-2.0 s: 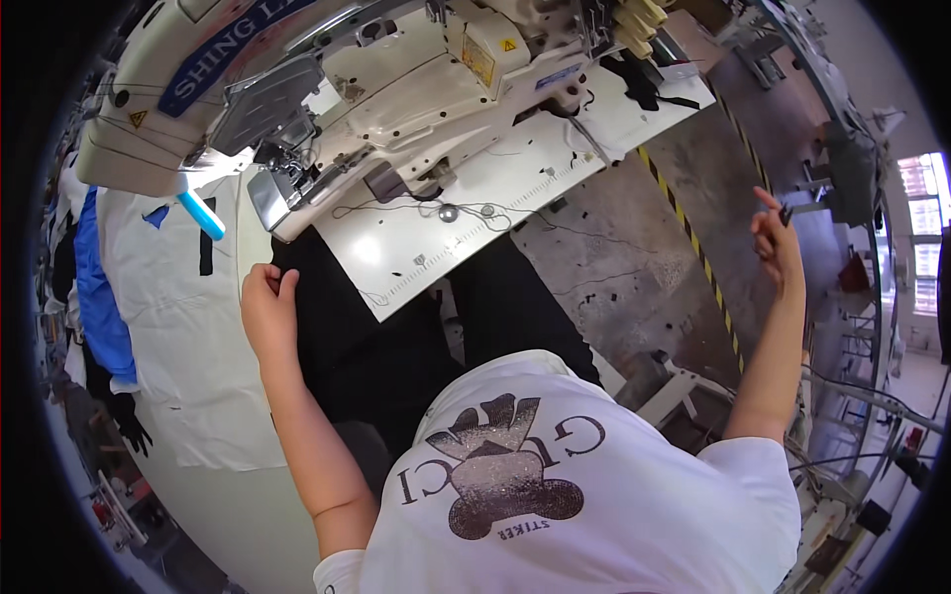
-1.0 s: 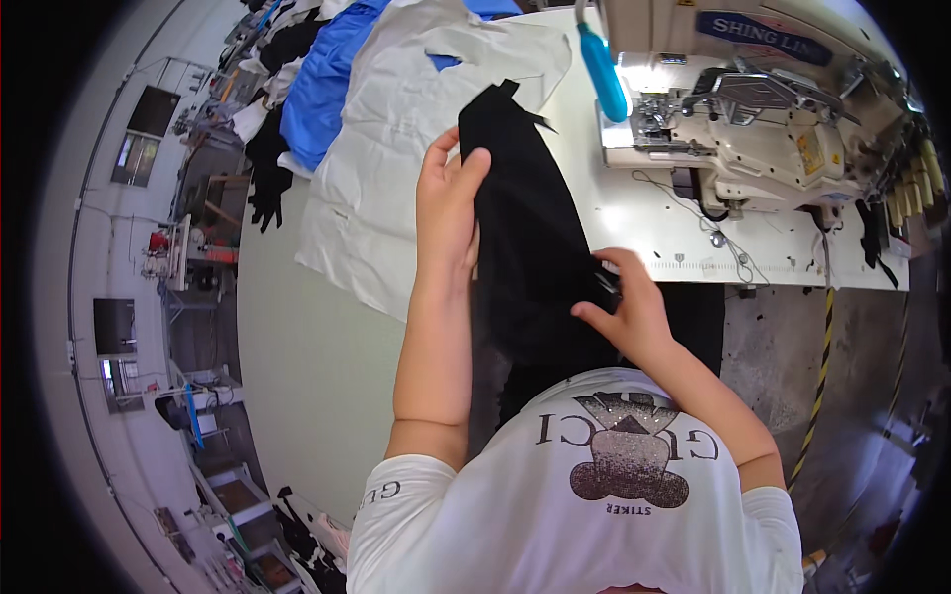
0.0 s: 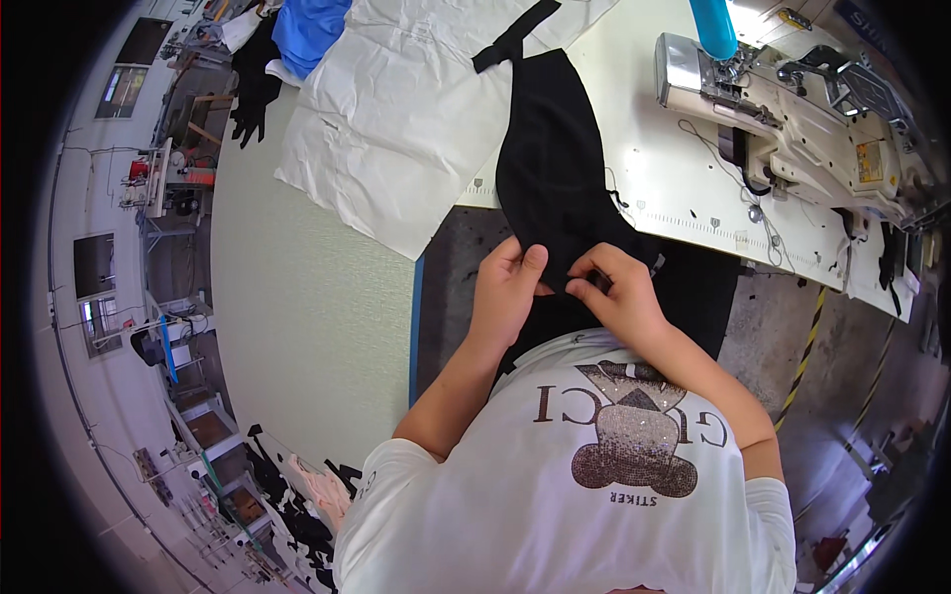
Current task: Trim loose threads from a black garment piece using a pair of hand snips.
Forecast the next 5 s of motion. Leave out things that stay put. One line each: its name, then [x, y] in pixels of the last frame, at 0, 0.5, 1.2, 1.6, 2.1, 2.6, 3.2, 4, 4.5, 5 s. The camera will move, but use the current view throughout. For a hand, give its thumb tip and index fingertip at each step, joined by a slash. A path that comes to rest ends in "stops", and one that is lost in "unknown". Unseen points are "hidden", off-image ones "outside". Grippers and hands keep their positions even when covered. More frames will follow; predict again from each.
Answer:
black garment piece: [557, 178] [579, 187] [595, 177] [602, 183] [601, 173] [600, 168] [600, 172] [605, 175] [602, 175] [602, 211]
black hand snips: [599, 279] [688, 262] [673, 259] [835, 269] [673, 275] [683, 252] [688, 262] [699, 255] [693, 260] [697, 250]
left hand: [539, 245]/[551, 243] [578, 245]/[594, 245] [617, 286]/[615, 247] [607, 279]/[611, 250] [628, 271]/[632, 259] [639, 264]/[629, 239] [624, 258]/[623, 250] [627, 241]/[622, 239] [626, 255]/[622, 247] [373, 144]/[379, 150]
right hand: [574, 288]/[581, 272] [648, 266]/[642, 276] [656, 258]/[650, 259] [815, 255]/[820, 235] [635, 286]/[646, 250] [652, 253]/[648, 250] [640, 259]/[640, 255] [655, 248]/[650, 245] [648, 250]/[648, 246] [662, 246]/[659, 247]

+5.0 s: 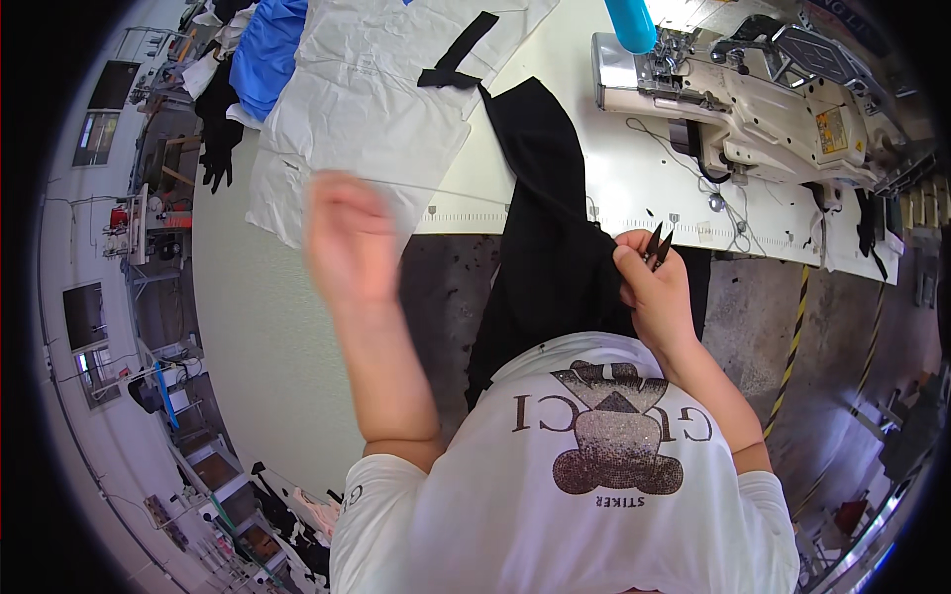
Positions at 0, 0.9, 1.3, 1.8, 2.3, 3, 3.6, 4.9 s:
black garment piece: [553, 223] [598, 240] [632, 252] [611, 251] [578, 273] [581, 285] [583, 288] [613, 291]
black hand snips: [655, 249] [700, 235] [740, 241] [766, 238] [587, 211] [640, 234] [652, 242] [692, 231]
long loose black thread: [438, 192] [396, 214] [393, 164] [346, 150] [384, 104] hidden hidden hidden
left hand: [318, 190]/[323, 195] [516, 217]/[502, 191] [313, 167]/[307, 168] [230, 152]/[238, 150] [243, 92]/[283, 79] [551, 232]/[548, 212] [529, 212]/[518, 216] [606, 240]/[583, 218]
right hand: [618, 250]/[615, 251] [687, 233]/[686, 239] [725, 247]/[725, 251] [740, 221]/[734, 218] [549, 228]/[553, 218] [581, 254]/[576, 227] [596, 249]/[592, 243] [636, 235]/[618, 237]

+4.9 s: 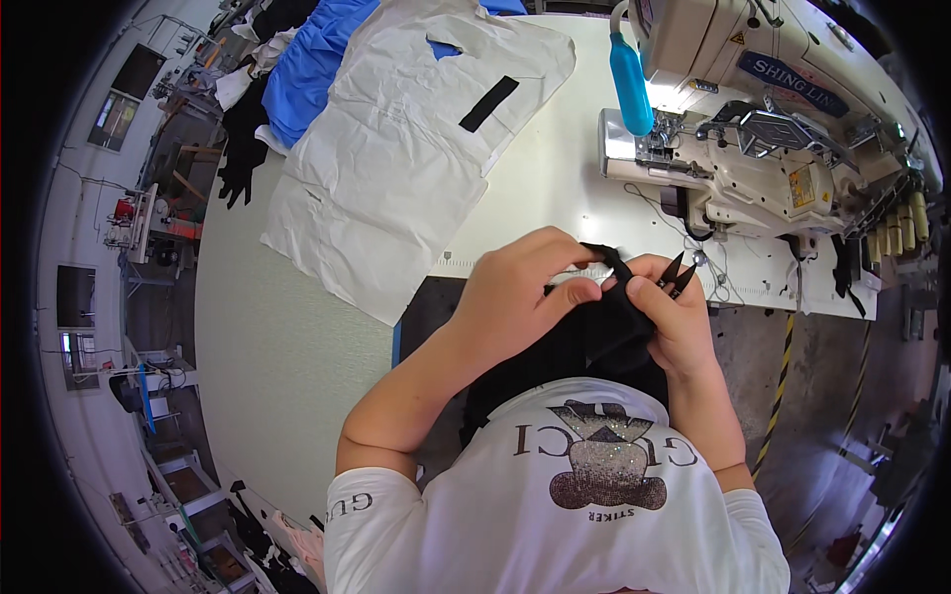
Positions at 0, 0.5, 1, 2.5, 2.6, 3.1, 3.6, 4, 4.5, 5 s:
black garment piece: [609, 327] [607, 326] [664, 307] [547, 256] [536, 245] [569, 311] [499, 242] [520, 263] [519, 255] [530, 253]
black hand snips: [675, 278] [660, 286] [731, 265] [691, 287] [693, 278] [662, 268] [655, 263] [694, 260] stops
left hand: [605, 283]/[587, 266] [581, 261]/[578, 293] [464, 364]/[463, 337] [298, 9]/[338, 21] [323, 30]/[344, 37] [596, 273]/[603, 246] [374, 133]/[379, 143] [383, 123]/[398, 156] [386, 116]/[397, 158] [391, 111]/[418, 155]
right hand: [629, 282]/[614, 283] [614, 292]/[609, 294] [702, 255]/[683, 260] [659, 298]/[659, 299] [657, 288]/[655, 286] [621, 278]/[618, 267] [622, 269]/[621, 257] [662, 259]/[653, 259] [664, 270]/[654, 268] [673, 264]/[660, 263]

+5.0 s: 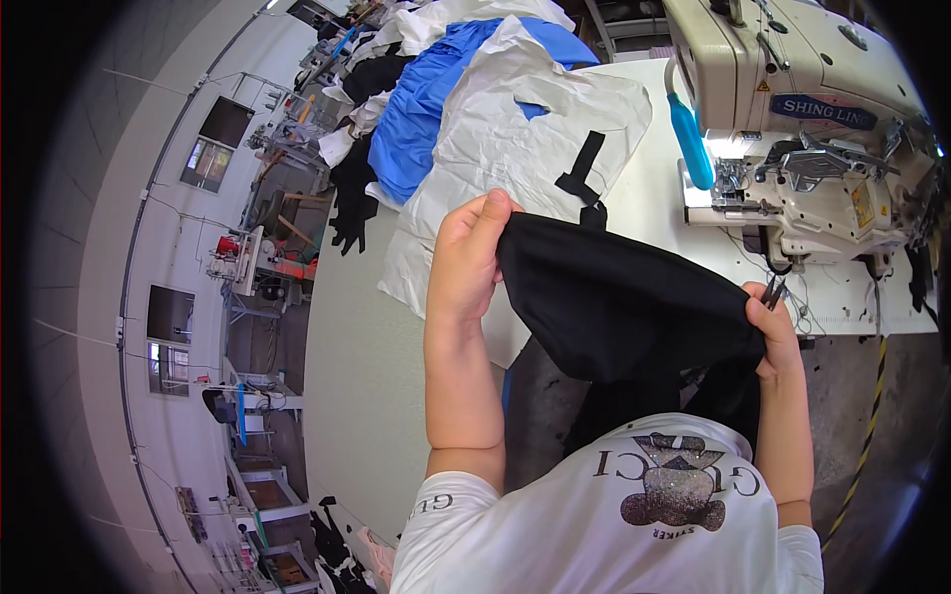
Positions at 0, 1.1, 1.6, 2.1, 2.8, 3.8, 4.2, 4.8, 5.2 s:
black garment piece: [621, 301] [603, 236] [617, 252] [625, 253] [611, 260] [619, 261] [620, 261] [618, 262] [612, 264]
black hand snips: [773, 294] [707, 362] [756, 377] [749, 388] [762, 324] [712, 357] [711, 357] [710, 356] [780, 331]
left hand: [496, 187]/[522, 222] [670, 317]/[685, 333] [644, 302]/[666, 299] [634, 311]/[659, 293] [697, 336]/[691, 334] [684, 311]/[683, 326] [682, 312]/[680, 327] [683, 313]/[681, 328] [676, 306]/[670, 319]
right hand: [750, 301]/[740, 301] [705, 348]/[692, 318] [727, 349]/[732, 334] [716, 354]/[733, 341] [729, 315]/[721, 339] [716, 349]/[687, 358] [715, 349]/[686, 358] [712, 344]/[688, 360] [771, 336]/[742, 367]

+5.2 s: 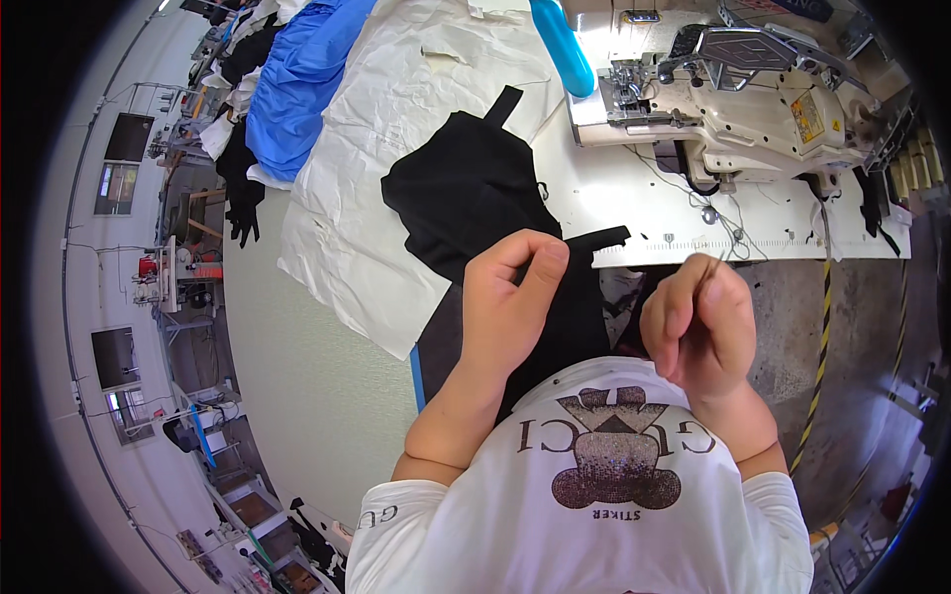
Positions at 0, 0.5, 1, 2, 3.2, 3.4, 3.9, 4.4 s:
black hand snips: [713, 272] [652, 268] [711, 232] hidden [608, 299] [608, 299] hidden hidden
left hand: [570, 248]/[568, 263] [592, 263]/[582, 269] [558, 244]/[559, 262] [563, 249]/[573, 269] [553, 245]/[565, 267] [556, 249]/[564, 268] stops
right hand: [700, 279]/[665, 320] [599, 282]/[620, 264] [688, 227]/[686, 223] unknown

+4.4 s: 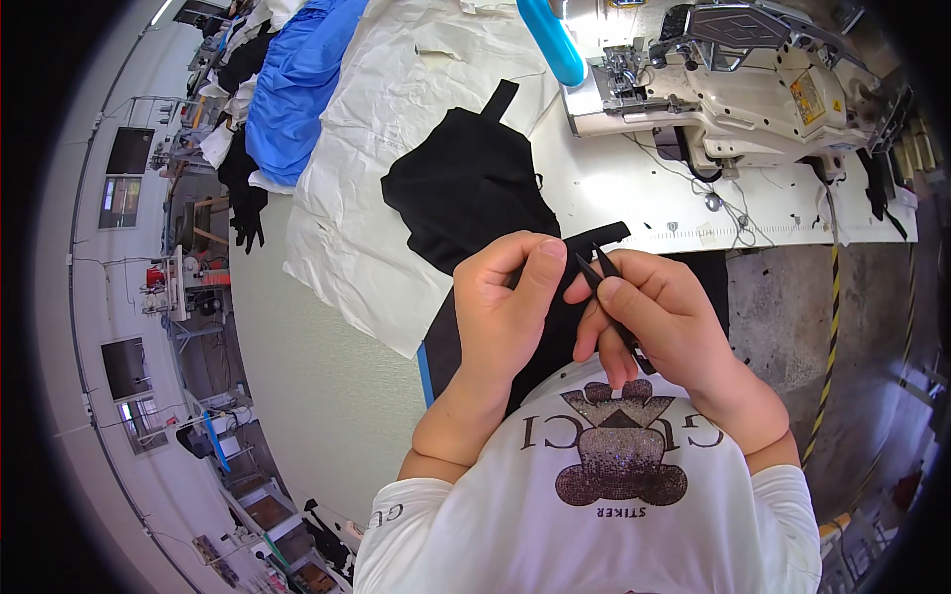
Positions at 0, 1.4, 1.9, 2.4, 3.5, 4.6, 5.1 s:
black hand snips: hidden [714, 232] [646, 257] [639, 244] [664, 275] [647, 258] [740, 201]
left hand: [557, 244]/[566, 260] [550, 240]/[550, 261] [586, 257]/[573, 263] [564, 242]/[558, 257] [550, 294]/[558, 286] [556, 278]/[552, 285] [544, 286]/[546, 287]

